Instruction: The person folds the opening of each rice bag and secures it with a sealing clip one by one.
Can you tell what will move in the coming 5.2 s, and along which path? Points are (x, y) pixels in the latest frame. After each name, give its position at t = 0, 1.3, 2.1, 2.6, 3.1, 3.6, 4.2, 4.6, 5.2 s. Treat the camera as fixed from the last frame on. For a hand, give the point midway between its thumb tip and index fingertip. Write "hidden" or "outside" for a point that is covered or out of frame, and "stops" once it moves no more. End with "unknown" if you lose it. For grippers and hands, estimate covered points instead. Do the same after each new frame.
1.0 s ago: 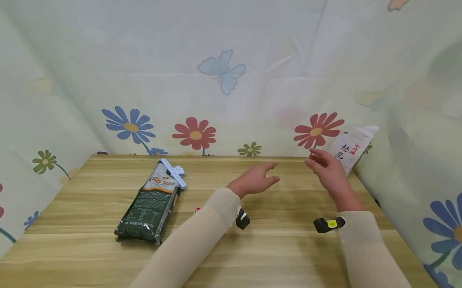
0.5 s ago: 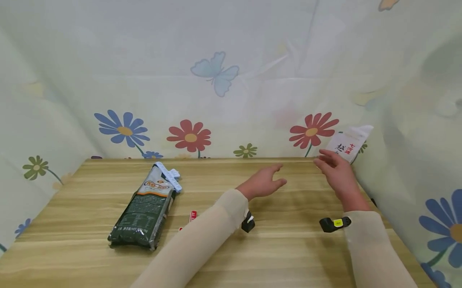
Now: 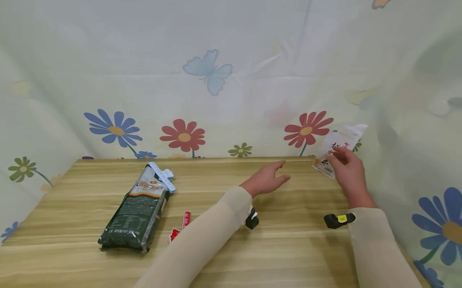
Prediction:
white rice bag: (338, 150) (336, 152) (333, 155) (322, 164) (315, 170) (302, 181) (277, 187) (259, 191) (233, 198)
left hand: (282, 167) (291, 165) (299, 163) (299, 157) (299, 159) (289, 162) (266, 167) (248, 171) (224, 179)
right hand: (324, 150) (348, 140) (340, 143) (322, 162) (315, 165) (312, 160) (289, 162) (271, 165) (246, 172)

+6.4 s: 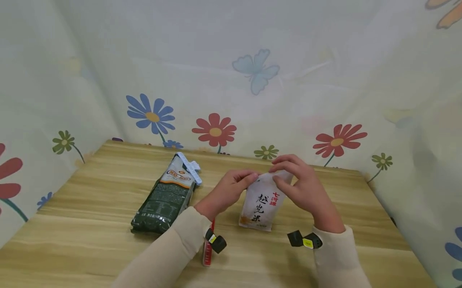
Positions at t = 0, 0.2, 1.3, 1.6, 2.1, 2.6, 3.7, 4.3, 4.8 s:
red sealing clip: (208, 244) (208, 244) (208, 244) (208, 244) (208, 244) (208, 244) (208, 244) (208, 244) (208, 234)
left hand: (256, 175) (258, 179) (260, 180) (260, 178) (257, 185) (256, 186) (215, 203) (204, 221) (200, 224)

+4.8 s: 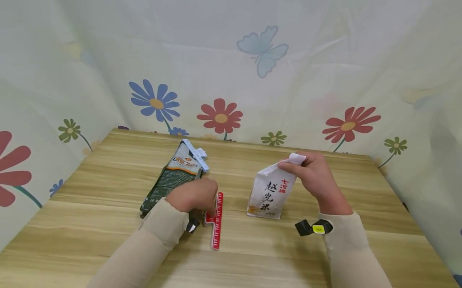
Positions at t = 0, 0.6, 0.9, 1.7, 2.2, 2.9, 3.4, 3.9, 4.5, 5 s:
red sealing clip: (217, 219) (218, 221) (220, 220) (228, 204) (232, 191) (237, 180) (235, 182) (239, 183) (245, 184) (252, 184)
left hand: (208, 211) (212, 212) (218, 211) (224, 199) (227, 185) (229, 174) (228, 177) (230, 177) (235, 177) (240, 176)

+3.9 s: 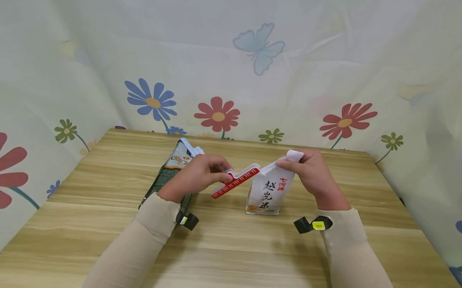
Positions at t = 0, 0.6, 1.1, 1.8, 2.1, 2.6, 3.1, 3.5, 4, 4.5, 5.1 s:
red sealing clip: (235, 181) (240, 182) (244, 181) (250, 180) (251, 179) (252, 178) (255, 178) (259, 176) (262, 175) (265, 174) (269, 172)
left hand: (228, 175) (233, 175) (237, 175) (243, 172) (245, 172) (246, 171) (248, 169) (252, 168) (255, 166) (259, 165) (263, 163)
right hand: (272, 162) (272, 163) (273, 167) (273, 168) stops

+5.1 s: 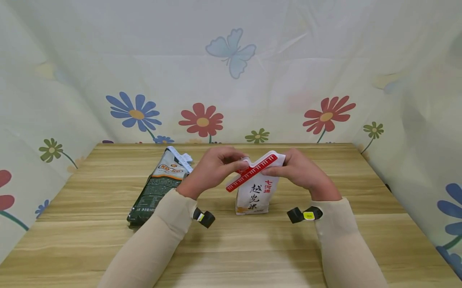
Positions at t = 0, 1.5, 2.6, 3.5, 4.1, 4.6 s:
white rice bag: (256, 189) (256, 188) (256, 188) (251, 187) (235, 190) (231, 192)
red sealing clip: (250, 171) (258, 167) (260, 162) (251, 156) (233, 155) (228, 161)
left hand: (244, 163) (251, 159) (245, 162) (236, 182) (220, 177) (215, 177)
right hand: (257, 170) (257, 170) (255, 168) (250, 177) (237, 174) (234, 177)

